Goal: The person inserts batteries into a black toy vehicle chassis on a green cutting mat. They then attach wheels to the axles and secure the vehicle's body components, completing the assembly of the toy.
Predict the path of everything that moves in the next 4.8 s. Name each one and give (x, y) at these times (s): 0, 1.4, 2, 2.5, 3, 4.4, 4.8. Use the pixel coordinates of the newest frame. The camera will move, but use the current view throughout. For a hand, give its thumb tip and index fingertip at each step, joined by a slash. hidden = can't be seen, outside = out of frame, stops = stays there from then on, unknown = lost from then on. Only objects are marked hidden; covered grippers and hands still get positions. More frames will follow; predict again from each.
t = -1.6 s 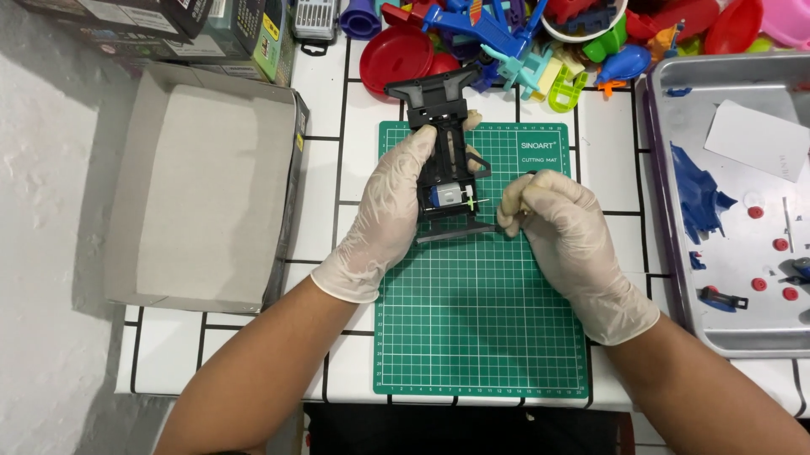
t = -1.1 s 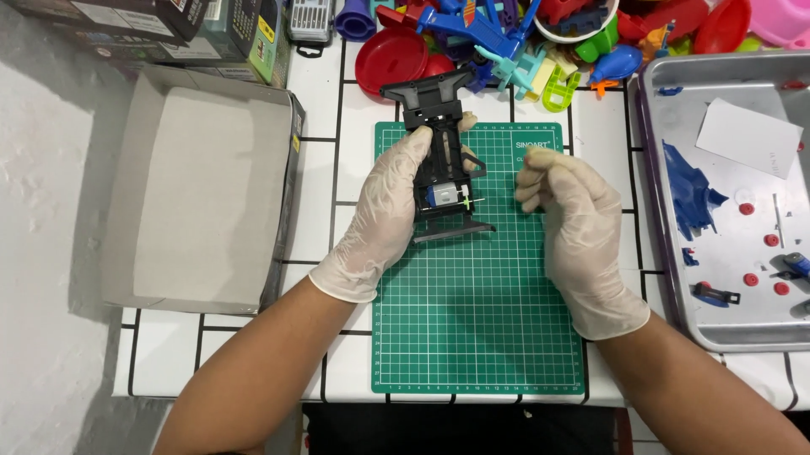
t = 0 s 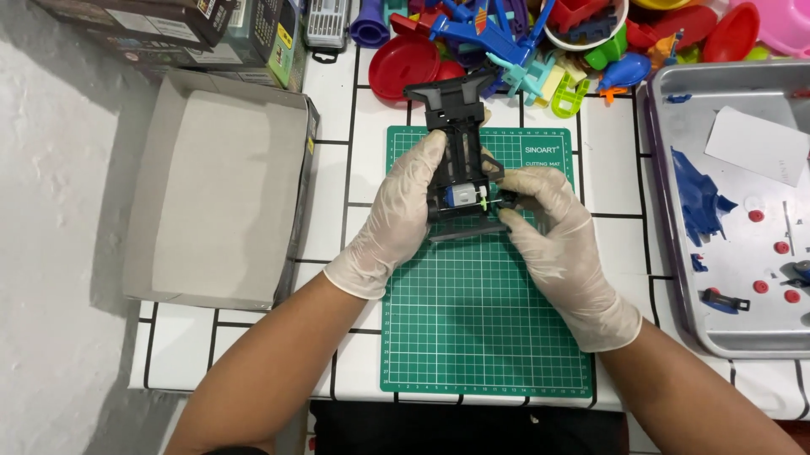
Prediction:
black toy car chassis: (459, 158) (448, 155) (452, 160) (458, 164) (465, 168) stops
small black toy wheel: (508, 198) (494, 198) (494, 201) (494, 205) (493, 209) (507, 216) (506, 217)
left hand: (448, 134)/(492, 144) (437, 121)/(485, 142) (441, 122)/(486, 145) (459, 136)/(496, 147) (466, 145)/(499, 144) (463, 136)/(515, 155) (463, 138)/(512, 152)
right hand: (497, 212)/(501, 180) (498, 201)/(494, 176) (500, 202)/(492, 182) (499, 207)/(495, 189) (500, 212)/(497, 197) (518, 204)/(486, 228) (503, 207)/(492, 235)

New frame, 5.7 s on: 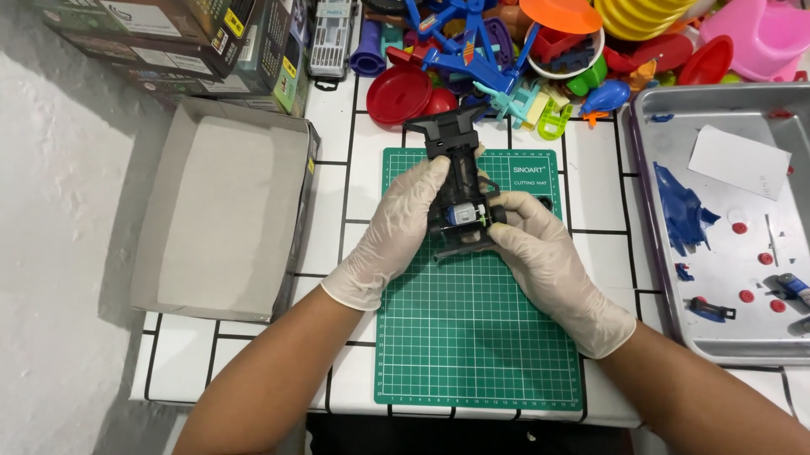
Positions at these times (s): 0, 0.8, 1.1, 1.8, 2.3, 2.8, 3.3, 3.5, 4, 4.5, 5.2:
black toy car chassis: (458, 183) (446, 186) (446, 187) (451, 190) (451, 191) (450, 190) (449, 189) (455, 193) (478, 251) stops
small black toy wheel: (497, 216) (489, 219) (489, 218) (491, 221) (493, 223) (492, 223) (492, 222) (494, 228) (502, 286) (491, 296) (493, 299)
left hand: (459, 152)/(486, 167) (464, 164)/(466, 174) (464, 166)/(469, 174) (473, 170)/(476, 175) (473, 168)/(476, 176) (469, 166)/(471, 179) (469, 165)/(471, 180) (477, 174)/(475, 186) (485, 233)/(486, 243) (482, 214)/(492, 229) (487, 215)/(497, 225)
right hand: (487, 226)/(484, 201) (518, 216)/(511, 194) (517, 220)/(515, 192) (493, 224)/(501, 205) (509, 212)/(490, 226) (508, 217)/(487, 223) (510, 218)/(489, 219) (521, 208)/(501, 220) (492, 228)/(494, 185) (483, 239)/(492, 192) (494, 233)/(495, 193)

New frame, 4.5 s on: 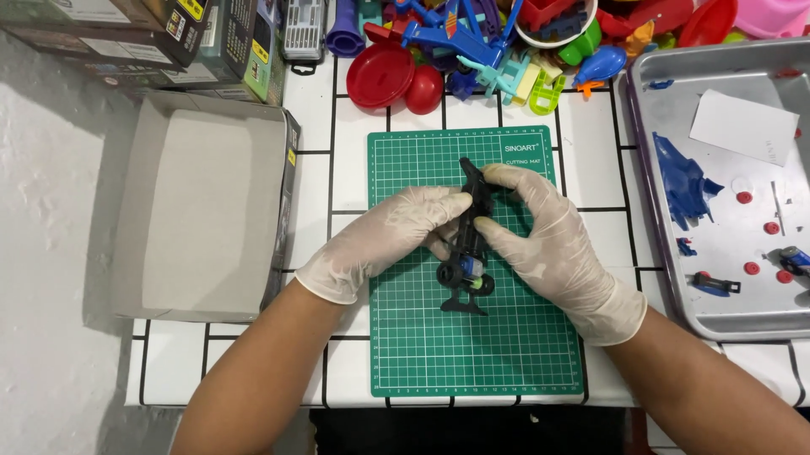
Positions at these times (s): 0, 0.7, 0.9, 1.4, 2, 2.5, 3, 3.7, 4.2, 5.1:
left hand: (473, 199)/(485, 215) (478, 201)/(490, 210) (483, 201)/(494, 214) (469, 200)/(486, 211) (482, 221)/(494, 209) (476, 217)/(473, 214) (475, 217)/(469, 209) (456, 211)/(453, 186) (446, 212)/(437, 188) (444, 199)/(440, 182)
right hand: (475, 225)/(483, 175) (487, 219)/(487, 177) (490, 217)/(488, 173) (489, 220)/(489, 172) (500, 221)/(495, 177) (495, 220)/(486, 189) (513, 212)/(485, 183) (523, 203)/(484, 178) (573, 163)/(574, 198) (537, 201)/(530, 153)

